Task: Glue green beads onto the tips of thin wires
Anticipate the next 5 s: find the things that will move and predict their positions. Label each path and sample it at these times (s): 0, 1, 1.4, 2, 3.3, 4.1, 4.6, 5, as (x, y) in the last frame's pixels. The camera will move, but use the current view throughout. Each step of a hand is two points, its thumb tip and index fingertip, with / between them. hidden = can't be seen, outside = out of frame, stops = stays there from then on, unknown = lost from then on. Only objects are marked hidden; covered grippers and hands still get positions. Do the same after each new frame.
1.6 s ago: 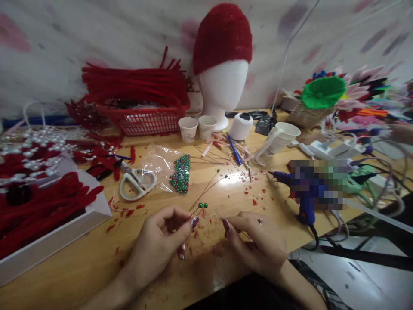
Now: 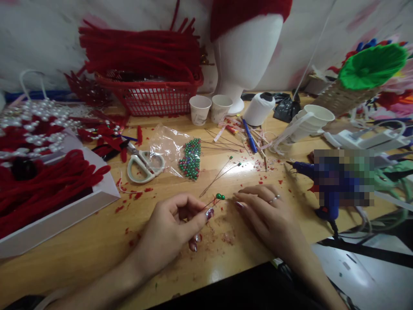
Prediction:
pair of thin bead-tipped wires: (209, 207) (220, 207) (219, 211) (205, 228) (207, 230) (205, 229) (209, 230) (209, 223)
green bead: (219, 196) (229, 191) (228, 191) (206, 190) (201, 191) hidden hidden hidden
left hand: (213, 213)/(206, 215) (221, 213)/(219, 208) (214, 212)/(223, 205) (207, 208)/(216, 213) (208, 205)/(212, 216) (203, 203)/(208, 213) (199, 203)/(205, 208) (199, 202)/(208, 202)
right hand: (245, 204)/(236, 200) (225, 209)/(224, 211) (220, 212)/(220, 218) (208, 220)/(214, 223) (207, 215)/(211, 220) (205, 211)/(209, 218) (205, 212)/(207, 214) (209, 208)/(209, 210)

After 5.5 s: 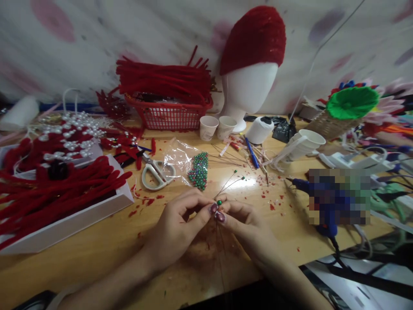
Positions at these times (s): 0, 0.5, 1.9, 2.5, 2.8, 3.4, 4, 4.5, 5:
pair of thin bead-tipped wires: (217, 229) (216, 240) (201, 255) (207, 254) (221, 258) (222, 263) (222, 251) (233, 261) (236, 263)
left hand: (215, 205)/(220, 211) (216, 216)/(219, 228) (220, 224)/(222, 231) (219, 219)/(221, 227) (224, 226)/(227, 236) (222, 226)/(224, 228) (211, 234)/(235, 228) (215, 232)/(233, 228) (218, 243)/(233, 234)
right hand: (216, 215)/(216, 218) (226, 208)/(231, 226) (221, 214)/(228, 233) (229, 208)/(234, 229) (227, 210)/(229, 236) (226, 213)/(231, 234) (224, 212)/(230, 234) (226, 215)/(227, 238) (225, 214)/(224, 235)

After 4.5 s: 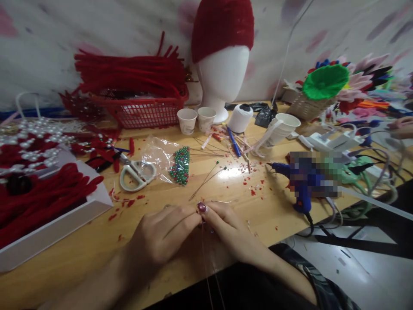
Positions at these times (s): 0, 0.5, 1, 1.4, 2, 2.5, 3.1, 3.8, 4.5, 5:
pair of thin bead-tipped wires: (206, 250) (208, 251) (203, 237) (195, 211) (194, 213) (193, 211) (194, 215) (192, 210) (197, 212) (195, 218)
left hand: (190, 225)/(206, 219) (190, 235)/(207, 225) (184, 220)/(194, 210) (180, 200)/(188, 195) (189, 200)/(190, 201) (187, 199)/(190, 203) (186, 206)/(189, 209) (183, 204)/(188, 205) (188, 203)/(196, 205) (186, 210)/(188, 216)
right hand: (200, 207)/(204, 228) (199, 207)/(201, 226) (204, 217)/(204, 225) (205, 220)/(209, 235) (198, 225)/(197, 235) (199, 228)/(203, 242) (201, 228)/(210, 243) (202, 224)/(208, 241) (204, 225)/(211, 242) (203, 228)/(209, 248)

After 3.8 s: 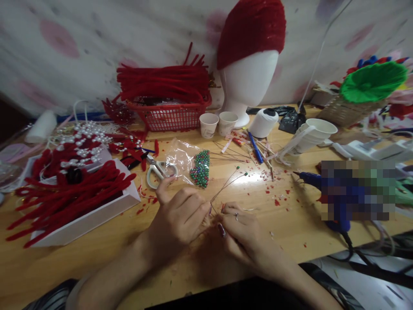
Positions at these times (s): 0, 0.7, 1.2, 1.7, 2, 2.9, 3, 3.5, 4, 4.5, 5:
pair of thin bead-tipped wires: (215, 214) (220, 217) (218, 223) (218, 222) (224, 217) (219, 223) (220, 223) (219, 216) (219, 215) (231, 205) (236, 198)
left hand: (207, 208)/(212, 209) (212, 207)/(219, 209) (210, 213)/(211, 219) unknown
right hand: (224, 230)/(231, 247) (226, 231)/(235, 249) (226, 234)/(233, 255) (231, 233)/(239, 256) (234, 230)/(242, 252) (229, 233)/(236, 255) (227, 233)/(236, 255) (228, 234)/(241, 259) (228, 235)/(241, 259) (236, 225)/(247, 248) (236, 223)/(237, 237)

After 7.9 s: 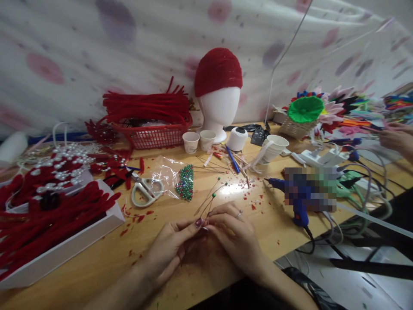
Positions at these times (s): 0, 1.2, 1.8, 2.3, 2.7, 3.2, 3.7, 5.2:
pair of thin bead-tipped wires: (205, 213) (208, 221) (199, 209) (203, 215) (204, 215) (203, 214) (203, 216) (203, 212)
blue hot glue gun: (297, 195) (297, 195) (307, 201) (277, 219) (279, 220) (278, 220) (279, 220) (295, 193)
left hand: (205, 224)/(208, 223) (198, 219)/(203, 229) (183, 212)/(193, 209) (183, 219)/(195, 210) (183, 220)/(195, 211) (182, 221)/(194, 212) (181, 221)/(195, 212) (200, 215)/(202, 222)
right hand: (209, 223)/(206, 224) (277, 226)/(282, 229) (308, 206)/(291, 211) (281, 224)/(268, 229) (282, 225)/(270, 230) (279, 227)/(269, 231) (280, 226)/(269, 233) (286, 223)/(296, 230)

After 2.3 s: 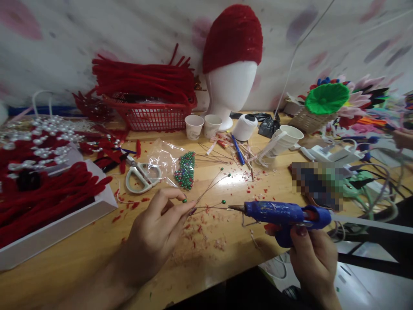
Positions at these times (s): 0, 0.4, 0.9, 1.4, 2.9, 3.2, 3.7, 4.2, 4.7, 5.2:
pair of thin bead-tipped wires: (205, 208) (206, 208) (204, 208) (205, 209) (205, 206) (203, 202) (205, 204) (213, 222) stops
green bead: (185, 201) (185, 200) (185, 201) (186, 201) hidden hidden (254, 201) (252, 224) (249, 227) (250, 219)
blue hot glue gun: (286, 218) (287, 218) (286, 219) (288, 219) (304, 190) stops
left hand: (182, 211)/(196, 203) (182, 212)/(196, 204) (180, 213)/(195, 205) (180, 213)/(196, 205) (202, 209)/(203, 215) (203, 214)/(206, 217) (189, 206)/(199, 204) (185, 224)/(200, 212) stops
right hand: (291, 224)/(273, 227) (293, 225)/(275, 228) (289, 227)/(274, 229) (290, 226)/(274, 231) (298, 224)/(309, 232) (203, 217)/(201, 210) (248, 203)/(249, 202) (248, 224)/(248, 220) (244, 228)/(247, 225) (248, 222)/(251, 217)

